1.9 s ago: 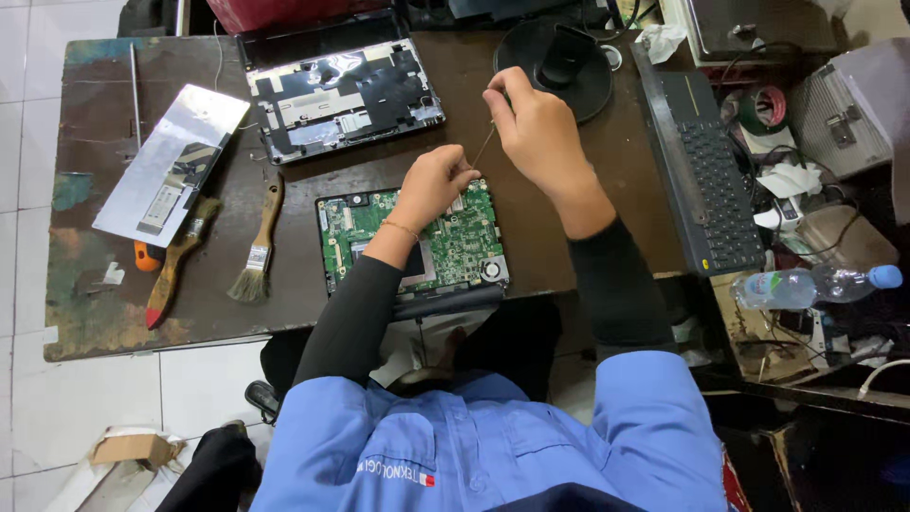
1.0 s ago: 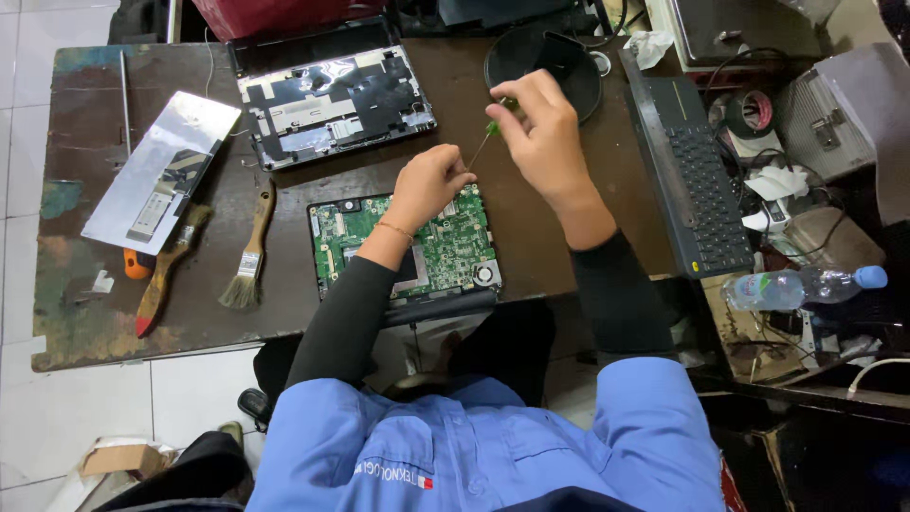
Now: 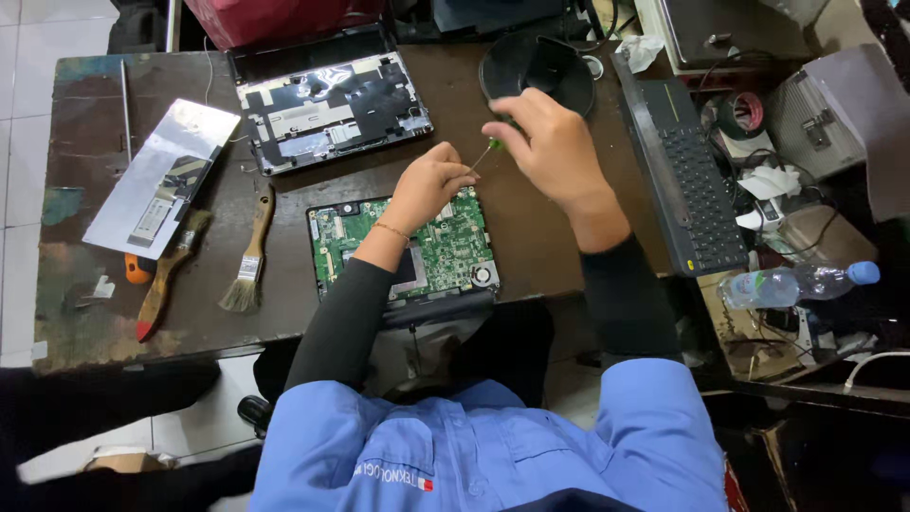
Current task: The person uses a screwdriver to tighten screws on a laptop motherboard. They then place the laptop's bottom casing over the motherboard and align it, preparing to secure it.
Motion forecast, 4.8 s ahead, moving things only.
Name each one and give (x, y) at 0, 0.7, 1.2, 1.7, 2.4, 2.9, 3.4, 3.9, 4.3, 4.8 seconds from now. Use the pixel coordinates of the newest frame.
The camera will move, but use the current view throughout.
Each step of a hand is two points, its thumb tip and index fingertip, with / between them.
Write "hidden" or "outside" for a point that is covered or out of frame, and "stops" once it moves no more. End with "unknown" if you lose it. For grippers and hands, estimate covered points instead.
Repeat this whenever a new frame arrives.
left hand: (474, 180)/(475, 177) (465, 177)/(477, 171) (470, 180)/(479, 169) (468, 179)/(480, 171) (465, 167)/(470, 167) (436, 171)/(446, 164) (424, 174)/(433, 169) (464, 181)/(467, 182) (466, 182)/(449, 183) (467, 177)/(449, 180)
right hand: (488, 127)/(495, 109) (501, 127)/(491, 103) (486, 120)/(516, 116) (496, 126)/(492, 107) (482, 119)/(500, 118) (490, 127)/(489, 101) (498, 124)/(495, 111) (505, 129)/(492, 89) (493, 117)/(494, 100) (498, 114)/(494, 84)

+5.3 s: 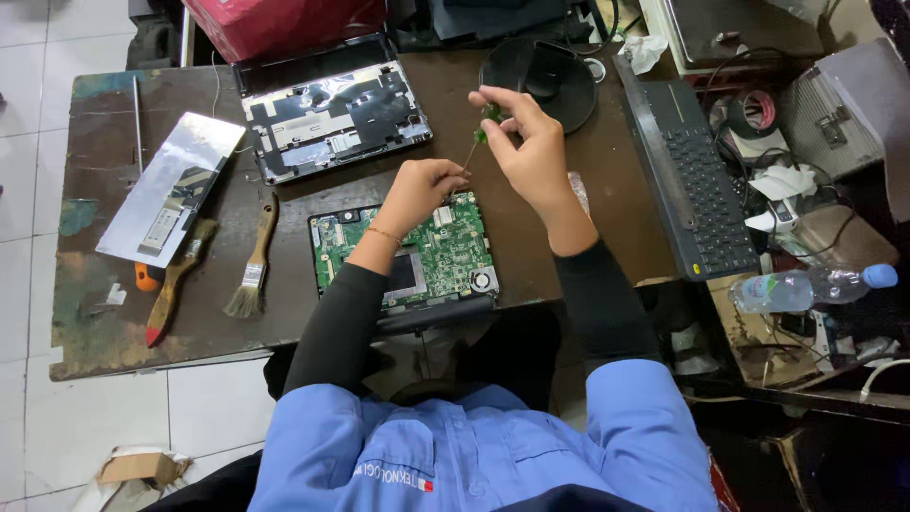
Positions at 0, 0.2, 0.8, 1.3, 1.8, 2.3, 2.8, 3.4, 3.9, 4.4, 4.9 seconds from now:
green-handled screwdriver: (478, 142) (481, 139) (477, 138) (477, 137) (473, 140) (475, 147) (473, 144) (474, 147) (476, 139) (491, 132) (518, 138)
left hand: (462, 179)/(467, 180) (468, 183)/(449, 183) (464, 186)/(472, 176) (462, 185)/(468, 184) (460, 189)/(465, 189) (468, 192)/(446, 193) (456, 191)/(451, 190) (445, 193)/(451, 186) (454, 193)/(449, 193) (444, 201)/(447, 202) (448, 201)/(442, 200)
right hand: (489, 123)/(482, 91) (481, 114)/(476, 97) (477, 127)/(486, 87) (487, 125)/(483, 88) (476, 130)/(479, 93) (471, 133)/(485, 90) (477, 131)/(485, 89) (476, 138)/(485, 100) (479, 129)/(489, 94) (499, 123)/(510, 85) (525, 130)/(543, 95)

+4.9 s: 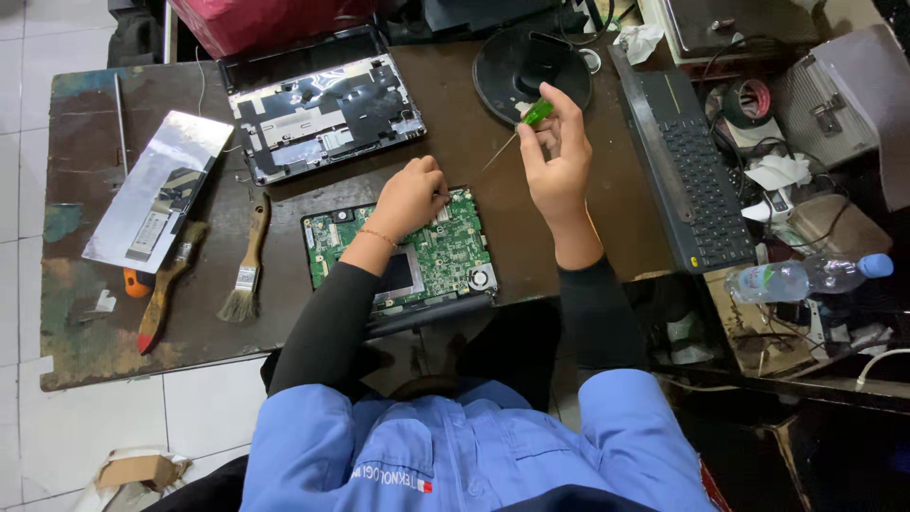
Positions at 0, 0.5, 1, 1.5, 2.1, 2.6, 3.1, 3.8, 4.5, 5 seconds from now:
green-handled screwdriver: (516, 134) (536, 148) (541, 160) (487, 144) (461, 137) (453, 136) (436, 127) (446, 132) stops
left hand: (444, 198)/(439, 196) (443, 202)/(432, 194) (435, 189)/(426, 187) (416, 193)/(414, 191) (415, 194)/(416, 195) (416, 194)/(417, 194) (415, 194)/(417, 195) (443, 172)/(435, 178) (445, 173)/(449, 166) (443, 172)/(444, 172)
right hand: (523, 125)/(542, 89) (548, 142)/(576, 109) (555, 157)/(594, 129) (498, 140)/(521, 99) (471, 129)/(479, 90) (463, 127)/(467, 88) (428, 108)/(433, 85) (439, 92)/(438, 85) (445, 110)/(427, 85) (436, 118)/(433, 98)

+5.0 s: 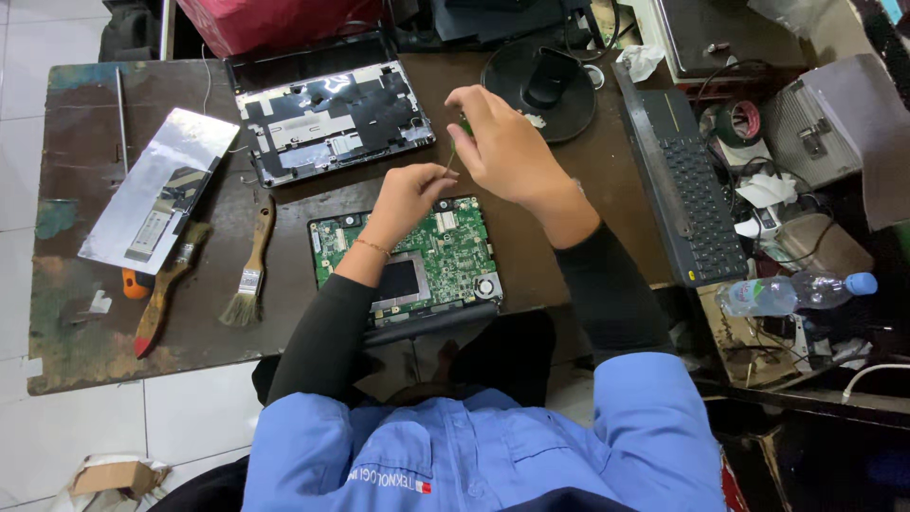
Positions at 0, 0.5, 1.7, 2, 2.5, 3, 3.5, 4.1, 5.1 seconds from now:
green-handled screwdriver: (455, 146) (450, 144) (455, 145) (455, 151) (447, 148) (452, 154) (454, 152) (466, 154) (500, 162)
left hand: (452, 182)/(453, 182) (450, 182)/(454, 172) (444, 183)/(443, 180) (447, 187)/(437, 189) (442, 185)/(438, 187) (447, 191)/(426, 194) (447, 191)/(440, 184) (430, 205)/(430, 199) (432, 206)/(423, 201)
right hand: (454, 130)/(452, 110) (450, 125)/(462, 90) (453, 128)/(456, 90) (445, 131)/(448, 100) (449, 131)/(444, 95) (435, 145)/(445, 94) (435, 147)/(450, 132) (458, 145)/(461, 153) (495, 153)/(494, 159)

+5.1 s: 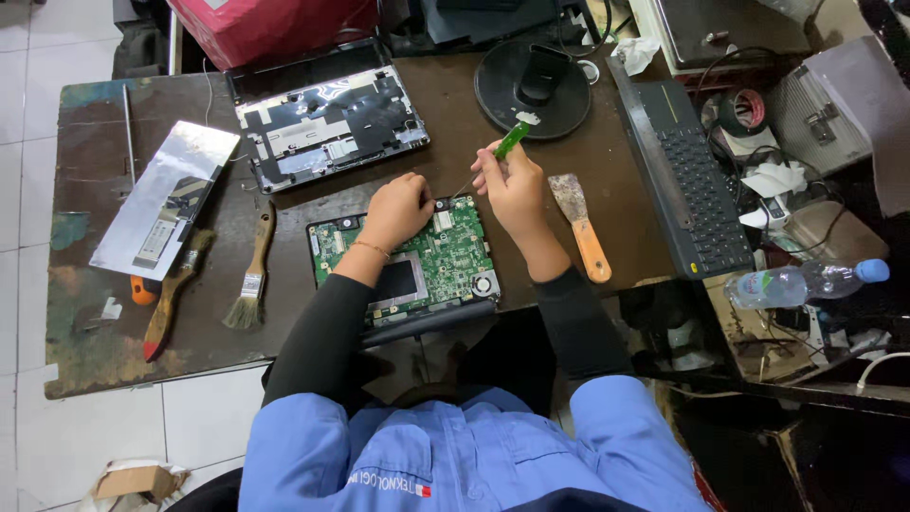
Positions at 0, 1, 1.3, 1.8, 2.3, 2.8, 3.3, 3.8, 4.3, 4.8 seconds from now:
green-handled screwdriver: (492, 159) (498, 163) (505, 165) (511, 167) (512, 169) (516, 171) (513, 172) (482, 163) (487, 144) (507, 140)
right hand: (486, 151)/(486, 157) (494, 155)/(494, 160) (500, 157)/(499, 162) (508, 158)/(506, 162) (510, 159)/(508, 165) (511, 162)/(510, 167) (509, 164)/(506, 169) (471, 162)/(484, 133) (475, 147)/(490, 116) (502, 140)/(514, 123)

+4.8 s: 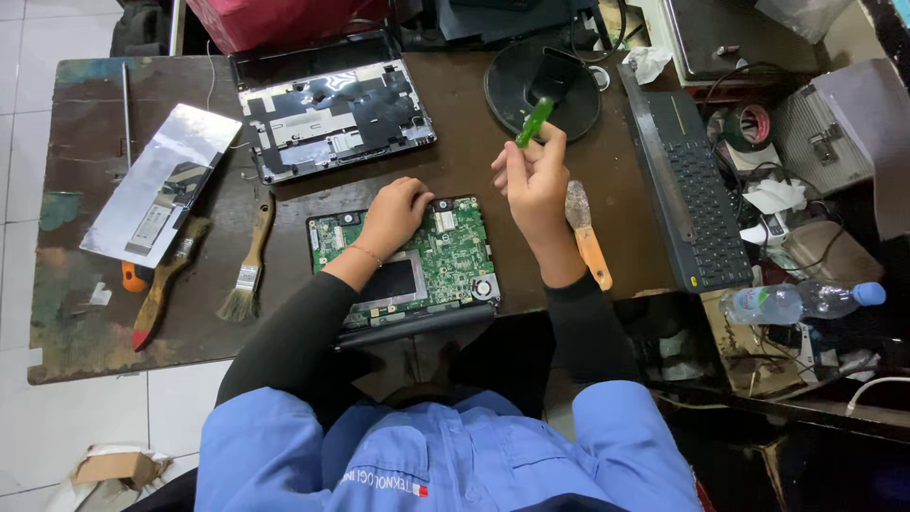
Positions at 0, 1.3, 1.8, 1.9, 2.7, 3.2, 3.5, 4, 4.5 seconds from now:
green-handled screwdriver: (519, 146) (471, 157) (469, 156) (469, 155) (461, 147) (457, 160) (465, 150) (456, 157) (460, 158)
left hand: (429, 197)/(424, 197) (414, 212)/(427, 207) (413, 213)/(428, 207) (413, 212)/(428, 207) (460, 168)/(456, 165) (463, 172)/(458, 175) (464, 171)/(462, 167) (462, 170)/(455, 175) (464, 176)/(455, 180)
right hand: (514, 146)/(527, 129) (476, 151)/(513, 104) (473, 150)/(506, 104) (473, 150)/(506, 103) (442, 139)/(464, 113) (442, 141)/(428, 114) (450, 147)/(445, 124) (447, 140)/(463, 130) (446, 138)/(466, 130)

